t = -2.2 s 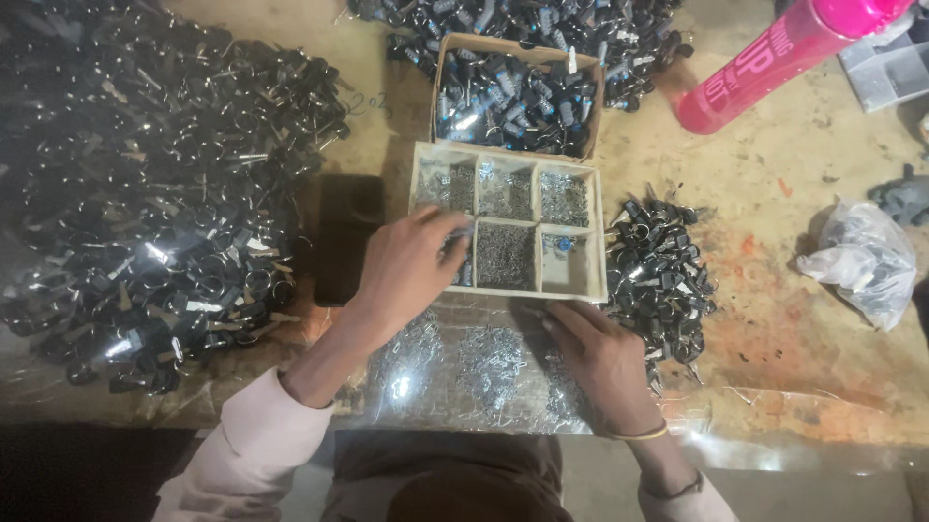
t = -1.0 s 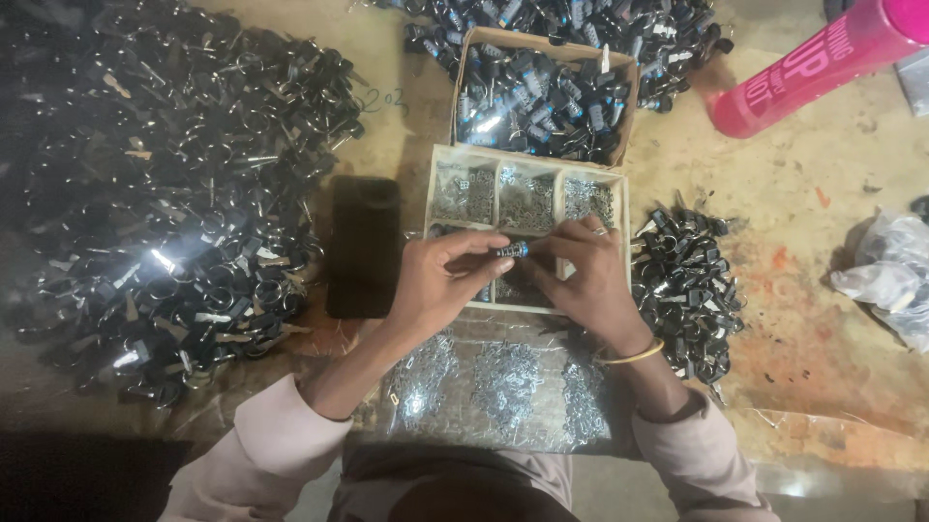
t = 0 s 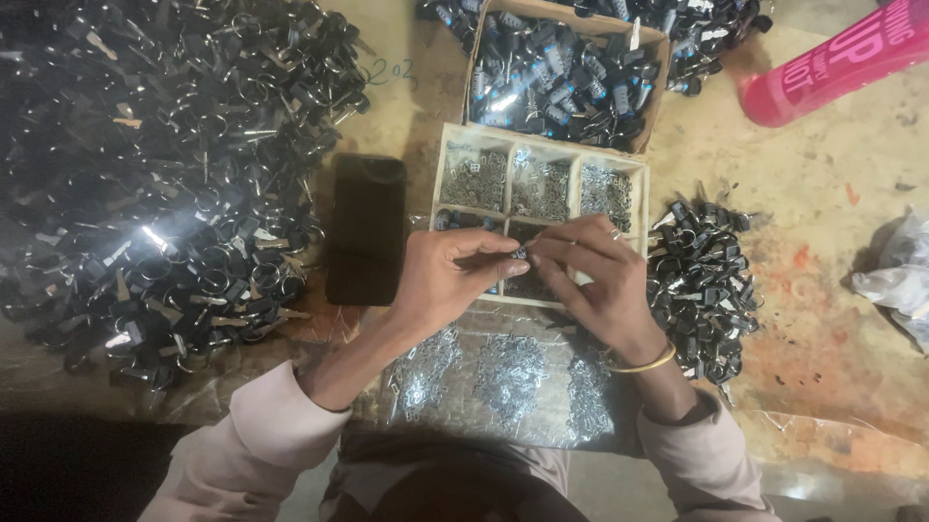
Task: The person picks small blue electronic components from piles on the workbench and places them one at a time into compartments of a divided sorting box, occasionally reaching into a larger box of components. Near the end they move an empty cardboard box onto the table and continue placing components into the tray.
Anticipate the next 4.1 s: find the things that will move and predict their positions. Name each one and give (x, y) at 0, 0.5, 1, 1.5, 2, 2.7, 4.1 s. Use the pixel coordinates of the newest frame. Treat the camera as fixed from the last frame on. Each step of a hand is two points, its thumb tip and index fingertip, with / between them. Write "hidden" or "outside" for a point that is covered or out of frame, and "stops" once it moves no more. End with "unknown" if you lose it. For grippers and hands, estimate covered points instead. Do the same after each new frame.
right hand: (542, 261)/(538, 244) (552, 248)/(554, 237) (549, 255)/(545, 245) (537, 264)/(529, 247) (536, 265)/(528, 254) (555, 250)/(555, 233) (538, 262)/(528, 244)

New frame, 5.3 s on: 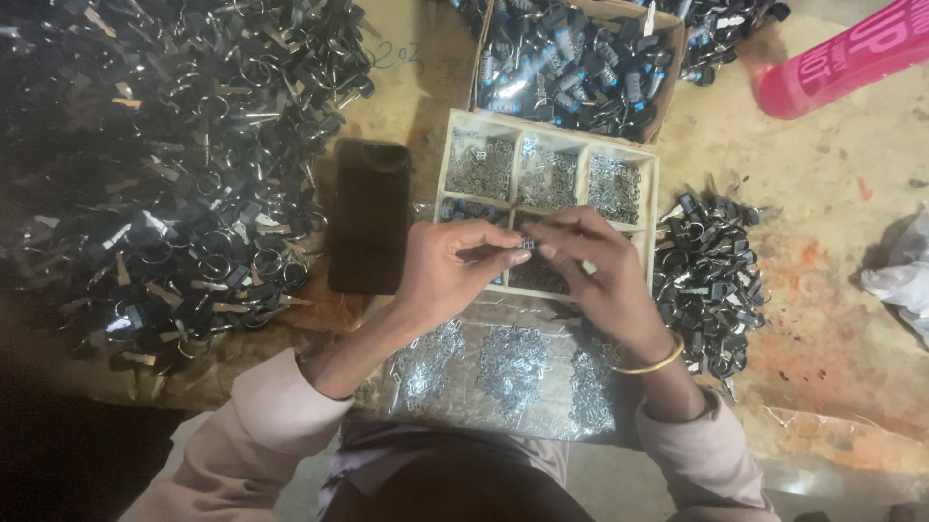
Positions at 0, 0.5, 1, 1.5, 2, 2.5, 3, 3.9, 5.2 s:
blue-tipped lock cylinder: (525, 245) (532, 244) (531, 246) (531, 247) (525, 248) (533, 245) (535, 233) (467, 434) (483, 414)
left hand: (519, 255)/(519, 240) (519, 254)/(517, 240) (515, 257)/(513, 243) (517, 257)/(516, 245) (518, 258)/(519, 243) (522, 256)/(522, 241) (524, 242)/(523, 227) (459, 447)/(457, 420) (474, 431)/(470, 408)
right hand: (546, 249)/(537, 228) (558, 238)/(561, 226) (552, 236)/(557, 228) (552, 248)/(545, 232) (547, 258)/(542, 240) (556, 238)/(557, 218) (618, 316)/(613, 308) (543, 424)/(562, 386) (519, 429)/(522, 417)

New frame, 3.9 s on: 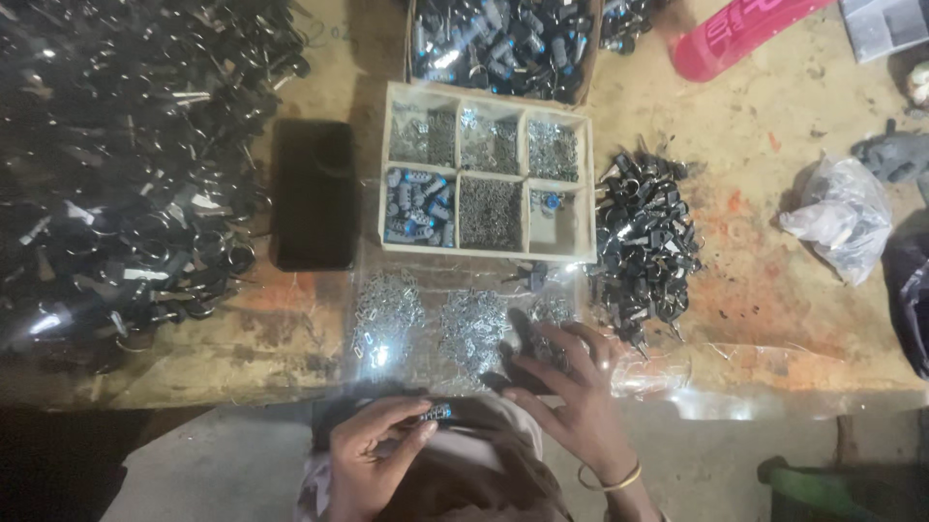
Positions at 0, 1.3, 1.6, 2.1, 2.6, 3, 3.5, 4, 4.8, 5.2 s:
blue-tipped lock cylinder: (436, 413) (450, 392) (454, 390) (461, 394) (446, 390) (444, 385) (447, 383) (449, 385) (411, 391) (450, 388)
left hand: (428, 427)/(424, 400) (442, 410)/(436, 387) (443, 411)/(439, 390) (450, 415)/(445, 394) (438, 406)/(432, 384) (438, 404)/(432, 381) (441, 401)/(433, 381) (444, 402)/(436, 384) (404, 410)/(397, 393) (443, 407)/(436, 388)
right hand: (508, 393)/(522, 353) (485, 401)/(487, 387) (467, 400)/(480, 380) (483, 404)/(494, 379) (511, 410)/(508, 392) (493, 395)/(489, 387) (474, 398)/(479, 386) (466, 395)/(480, 382) (452, 396)/(454, 384) (471, 398)/(476, 386)

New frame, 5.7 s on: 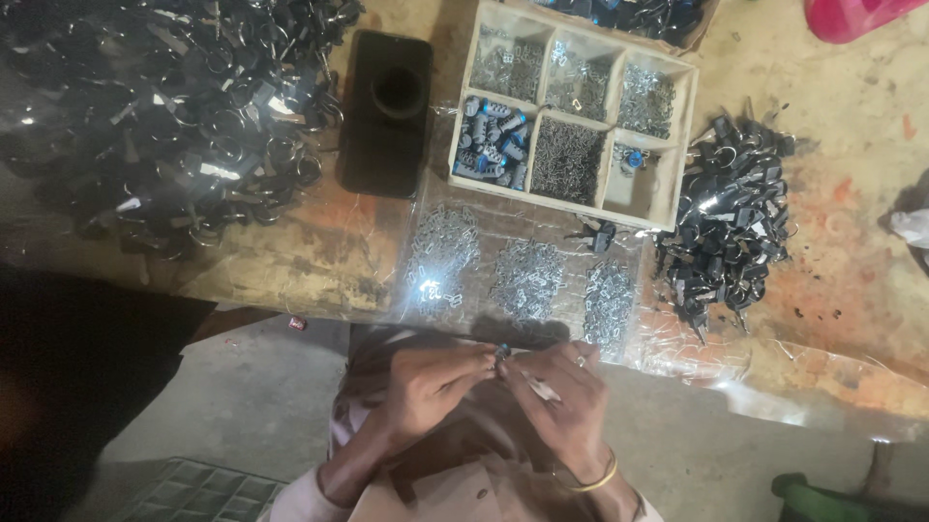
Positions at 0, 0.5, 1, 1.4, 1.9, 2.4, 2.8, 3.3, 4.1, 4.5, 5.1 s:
blue-tipped lock cylinder: (501, 352) (491, 347) (493, 349) (491, 354) (482, 341) (486, 341) (487, 341) (493, 339) (497, 348) (495, 342) (500, 361)
left hand: (486, 372)/(487, 355) (475, 363)/(476, 344) (478, 364)/(480, 344) (480, 366)/(479, 346) (473, 357)/(467, 334) (474, 357)/(471, 334) (477, 356)/(473, 333) (484, 357)/(483, 334) (484, 365)/(482, 342) (485, 361)/(482, 340) (489, 381)/(489, 352)
right hand: (509, 371)/(513, 365) (527, 355)/(530, 352) (502, 370)/(513, 357) (568, 311)/(583, 287) (546, 364)/(582, 326) (538, 367)/(578, 317) (554, 370)/(565, 349) (521, 363)/(524, 354) (550, 367)/(557, 355) (516, 368)/(512, 350) (511, 378)/(508, 348)

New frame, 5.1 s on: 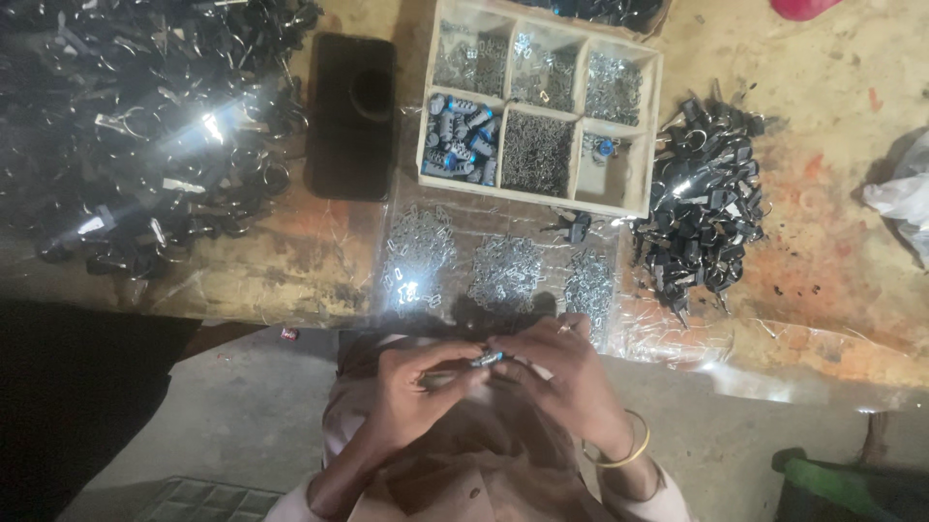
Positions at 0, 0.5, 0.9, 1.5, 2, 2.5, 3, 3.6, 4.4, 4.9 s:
blue-tipped lock cylinder: (488, 358) (476, 360) (477, 348) (464, 340) (487, 367) hidden hidden hidden hidden hidden
black-headed keys on a ring: (575, 226) (575, 226) (601, 347) (511, 343) (513, 368) hidden hidden hidden hidden hidden
shallow cardboard box: (581, 12) (581, 12) (581, 12) (581, 12) (581, 12) outside outside outside outside outside
left hand: (478, 379)/(476, 350) (469, 365)/(424, 368) (467, 351)/(424, 357) (457, 346)/(412, 352) (480, 371)/(441, 364) (344, 276)/(328, 270) (321, 229)/(296, 219) (321, 226)/(302, 222) (329, 226)/(318, 222) (329, 226)/(318, 225)
right hand: (500, 375)/(495, 344) (539, 311)/(531, 283) (593, 324)/(602, 302) (511, 353)/(510, 343) (537, 371)/(516, 360) outside outside outside outside outside

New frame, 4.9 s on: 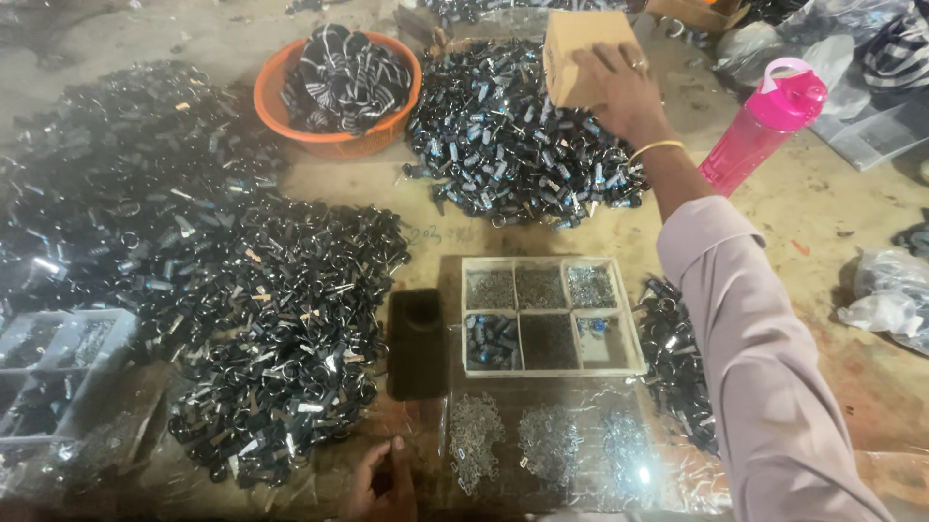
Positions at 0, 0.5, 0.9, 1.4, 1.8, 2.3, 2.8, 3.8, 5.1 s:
shallow cardboard box: (592, 58) (674, 25) (605, 162) (538, 212) stops
black-headed keys on a ring: hidden hidden hidden hidden hidden (679, 407) (710, 424) hidden (593, 407)
left hand: (401, 436)/(393, 437) (403, 435)/(391, 437) (405, 440)/(392, 441) (403, 441)/(392, 441) (406, 446)/(394, 444) (447, 425)/(440, 411) (515, 369)/(504, 353) (532, 359)/(531, 338) (537, 368)/(533, 345)
right hand: (583, 103)/(554, 25) (657, 46)/outside (702, 114)/(664, 121) (589, 193)/(593, 180) (649, 314)/(646, 292) (700, 400)/(695, 387) (698, 378)/(722, 383) (555, 358)/(554, 346) (557, 355)/(546, 347)

